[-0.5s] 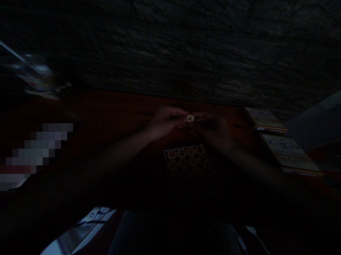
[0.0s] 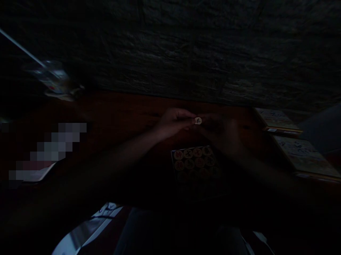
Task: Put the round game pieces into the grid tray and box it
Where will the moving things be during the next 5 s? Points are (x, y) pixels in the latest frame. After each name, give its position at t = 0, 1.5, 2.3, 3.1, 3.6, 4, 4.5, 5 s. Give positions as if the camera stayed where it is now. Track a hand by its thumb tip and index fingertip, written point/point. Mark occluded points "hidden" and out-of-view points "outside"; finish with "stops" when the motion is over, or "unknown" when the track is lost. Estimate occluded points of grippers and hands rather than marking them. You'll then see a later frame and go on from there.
left hand: (199, 121)/(199, 120) (199, 127)/(199, 119) (202, 131)/(199, 122) (201, 130)/(199, 121) (201, 121)/(199, 119) (201, 128)/(200, 117) (203, 128)/(201, 118) (200, 118)/(199, 116)
right hand: (194, 126)/(194, 120) (195, 121)/(196, 123) (194, 121)/(197, 126) (195, 122)/(197, 124) (196, 119)/(195, 125) (195, 123)/(196, 122) stops

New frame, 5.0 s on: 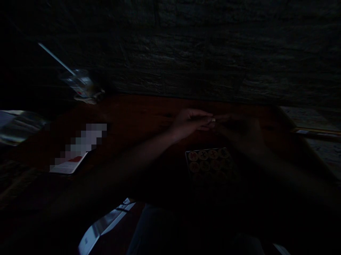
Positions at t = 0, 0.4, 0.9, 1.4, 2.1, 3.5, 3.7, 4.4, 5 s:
round wooden game piece: (212, 121) (210, 122) (211, 121) (211, 121) (214, 121) (239, 190) (238, 189) (241, 193) hidden
left hand: (216, 119)/(215, 117) (213, 118)/(214, 117) (212, 117)/(212, 116) (218, 123)/(214, 118) (218, 123)/(213, 118) (211, 114)/(211, 117) (210, 115)/(211, 116) (210, 115)/(211, 117) (208, 111)/(208, 114)
right hand: (210, 124)/(212, 121) (209, 127)/(210, 121) (210, 127)/(209, 119) (211, 127)/(209, 119) (213, 127)/(210, 118) (261, 202)/(240, 188) (257, 201)/(237, 191) (261, 194)/(244, 189) (225, 156)/(215, 127)

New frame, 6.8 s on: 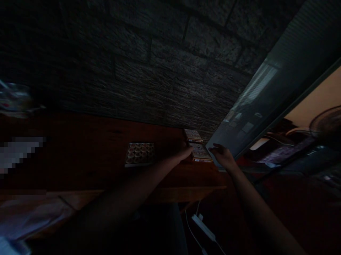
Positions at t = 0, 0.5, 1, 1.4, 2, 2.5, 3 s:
printed cardboard box lid: (200, 152) (199, 150) (166, 115) (142, 131) (141, 144) (140, 149) (140, 152)
right hand: (208, 148)/(210, 145) (205, 150)/(205, 149) (177, 123)/(176, 125) (158, 135)/(156, 134) (155, 143)/(151, 149) (153, 149)/(151, 155) (152, 153)/(150, 157)

